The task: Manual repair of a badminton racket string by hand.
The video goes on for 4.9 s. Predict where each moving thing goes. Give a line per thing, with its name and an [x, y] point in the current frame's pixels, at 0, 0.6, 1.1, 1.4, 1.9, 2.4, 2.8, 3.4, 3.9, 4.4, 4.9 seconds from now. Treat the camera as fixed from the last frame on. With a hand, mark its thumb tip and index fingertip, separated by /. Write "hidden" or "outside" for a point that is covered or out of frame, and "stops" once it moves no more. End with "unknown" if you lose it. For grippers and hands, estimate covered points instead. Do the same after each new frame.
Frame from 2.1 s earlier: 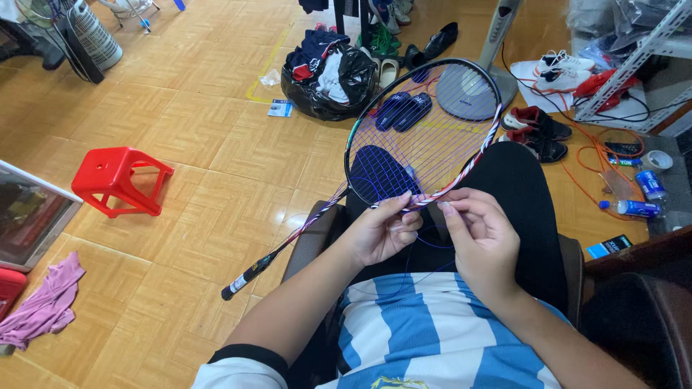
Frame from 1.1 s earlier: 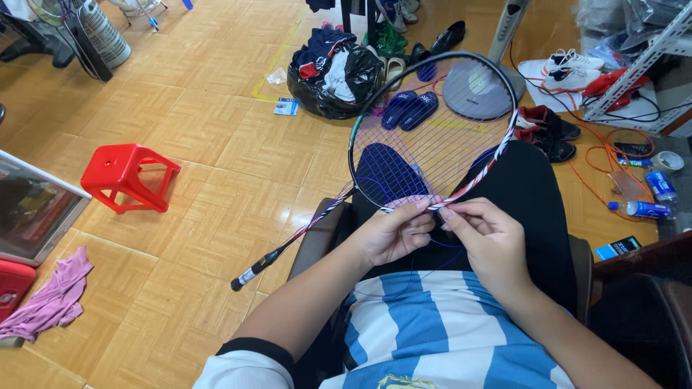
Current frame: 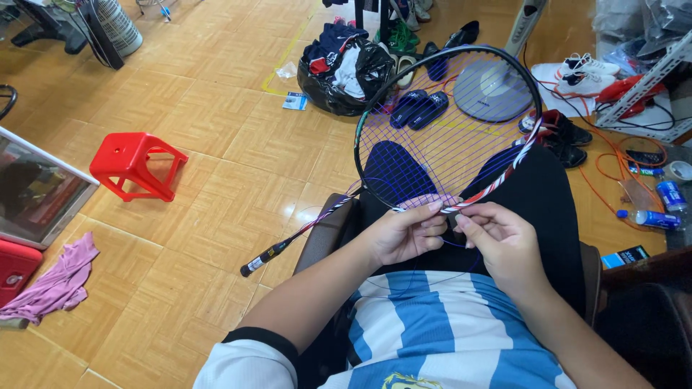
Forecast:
left hand: [435, 202]/[441, 211] [432, 199]/[445, 204] [435, 202]/[448, 208] [432, 198]/[455, 198] [435, 197]/[446, 207] [434, 198]/[442, 204] [439, 202]/[444, 213] [439, 204]/[434, 215] [439, 203]/[439, 212] [442, 203]/[437, 214] [441, 202]/[444, 209]
right hand: [463, 224]/[461, 212] [462, 225]/[460, 209] [458, 225]/[463, 211] [471, 225]/[467, 213] [464, 219]/[474, 207] [473, 217]/[479, 205] [470, 199]/[471, 190] [462, 201]/[466, 184] [461, 202]/[468, 185] [465, 198]/[475, 182] [462, 200]/[468, 189]

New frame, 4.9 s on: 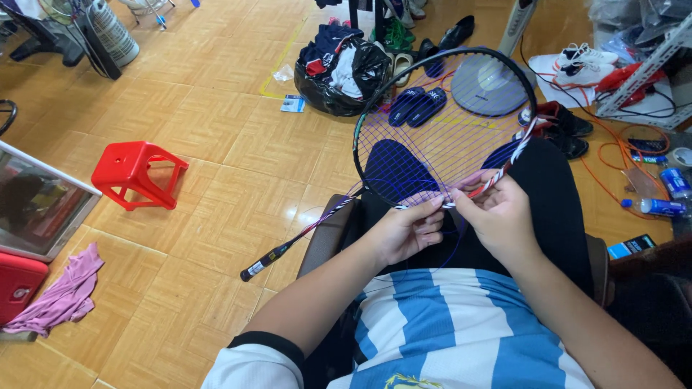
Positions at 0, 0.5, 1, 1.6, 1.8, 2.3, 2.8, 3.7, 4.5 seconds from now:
badminton racket with blue strings: [430, 139] [436, 144] [433, 143] [435, 146] [436, 145] [435, 145] [437, 146] [443, 145] [444, 153]
left hand: [436, 198]/[439, 205] [440, 201]/[438, 210] [439, 198]/[436, 209] [431, 190]/[444, 207] [432, 189]/[444, 208] [432, 192]/[441, 211] [435, 194]/[440, 212] [443, 199]/[442, 219] [445, 199]/[444, 223]
right hand: [457, 195]/[463, 184] [461, 190]/[472, 181] [459, 191]/[463, 181] [466, 196]/[456, 191] [468, 196]/[456, 193] [464, 199]/[457, 193] [462, 195]/[457, 191] [468, 189]/[477, 182] [472, 192]/[470, 189]

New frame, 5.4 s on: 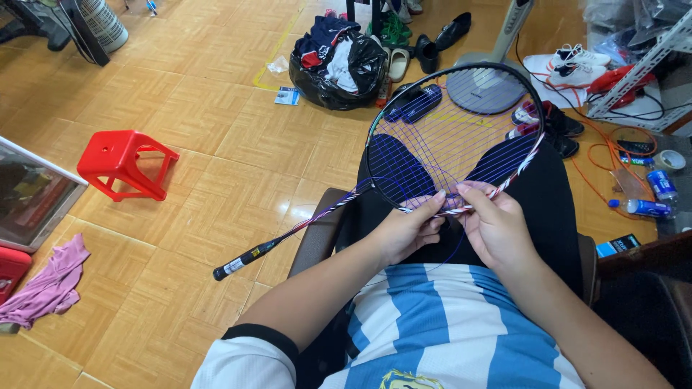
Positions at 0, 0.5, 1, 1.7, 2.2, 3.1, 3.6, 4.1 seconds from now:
badminton racket with blue strings: [440, 146] [443, 149] [446, 149] [449, 149] stops
left hand: [440, 194]/[437, 217] [438, 192]/[435, 213] [440, 193]/[436, 215] [442, 199]/[439, 221] [444, 200]/[440, 223] [451, 204]/[443, 227] [448, 203]/[441, 226] [442, 197]/[439, 226]
right hand: [467, 188]/[463, 184] [466, 191]/[459, 183] [474, 188]/[462, 186] [471, 185]/[465, 180] [473, 184]/[475, 176] [477, 184]/[483, 178] [477, 184]/[474, 181] [474, 189]/[467, 183]

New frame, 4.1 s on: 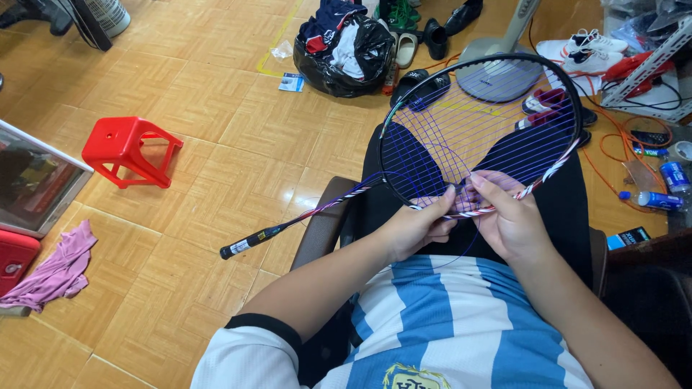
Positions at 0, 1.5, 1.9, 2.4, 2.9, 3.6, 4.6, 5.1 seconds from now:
badminton racket with blue strings: [462, 143] [471, 152] [466, 157] [470, 158] [464, 161] [458, 170] stops
left hand: [450, 189]/[445, 219] [451, 192]/[451, 218] [449, 193]/[450, 223] [456, 206]/[465, 189] [455, 207]/[457, 195] [391, 160]/[395, 145] [392, 157]/[395, 138] [394, 158]/[398, 139]
right hand: [483, 181]/[475, 174] [483, 204]/[477, 202] [481, 195]/[474, 190] [485, 197]/[477, 195] [479, 197]/[469, 195] [480, 195]/[472, 193] [494, 184]/[487, 179] [490, 186]/[488, 181]

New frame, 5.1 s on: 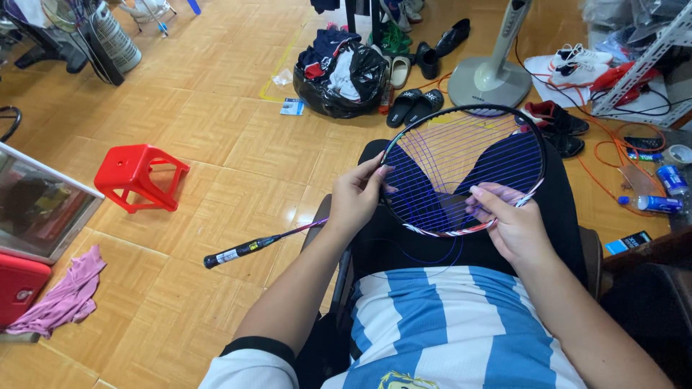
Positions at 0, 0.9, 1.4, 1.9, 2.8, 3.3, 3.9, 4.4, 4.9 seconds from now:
badminton racket with blue strings: [448, 176] [449, 178] [448, 178] [449, 178] [453, 180] [451, 182] [452, 185] stops
right hand: [480, 192]/[478, 188] [485, 188]/[495, 181] [487, 191]/[488, 182] [491, 186]/[498, 179] [500, 179]/[507, 176] [503, 180]/[507, 175] [514, 174]/[523, 171] stops

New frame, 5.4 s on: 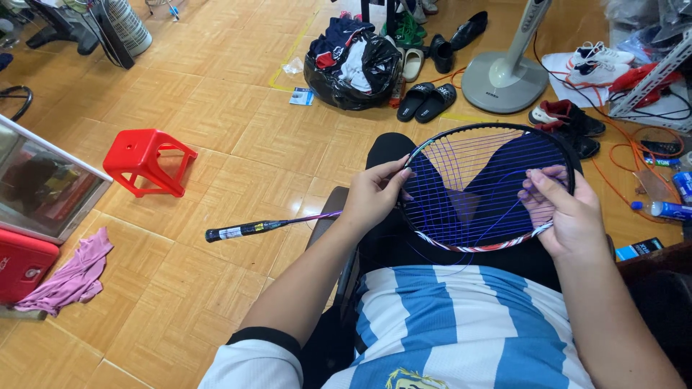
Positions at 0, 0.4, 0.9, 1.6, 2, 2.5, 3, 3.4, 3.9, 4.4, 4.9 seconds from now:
badminton racket with blue strings: [470, 190] [471, 192] [470, 193] [467, 196] [468, 198] [467, 199] [465, 201] [460, 208] [431, 215] [422, 216] [424, 218]
left hand: [408, 173]/[413, 156] [409, 173]/[414, 157] [409, 173]/[414, 159] [407, 175]/[412, 162] [406, 175]/[412, 161] [407, 176]/[412, 162] [406, 176]/[412, 164] [404, 180]/[411, 172] [383, 186]/[381, 190] [376, 183]/[372, 187] [376, 184]/[383, 185]
right hand: [540, 176]/[546, 172] [533, 174]/[543, 170] [540, 173]/[546, 165] [544, 174]/[549, 167] [543, 174]/[548, 167] [543, 174]/[545, 164] [540, 175]/[546, 166] [524, 184]/[534, 172] [490, 189]/[497, 176] [477, 192]/[478, 182] [480, 187]/[481, 179]

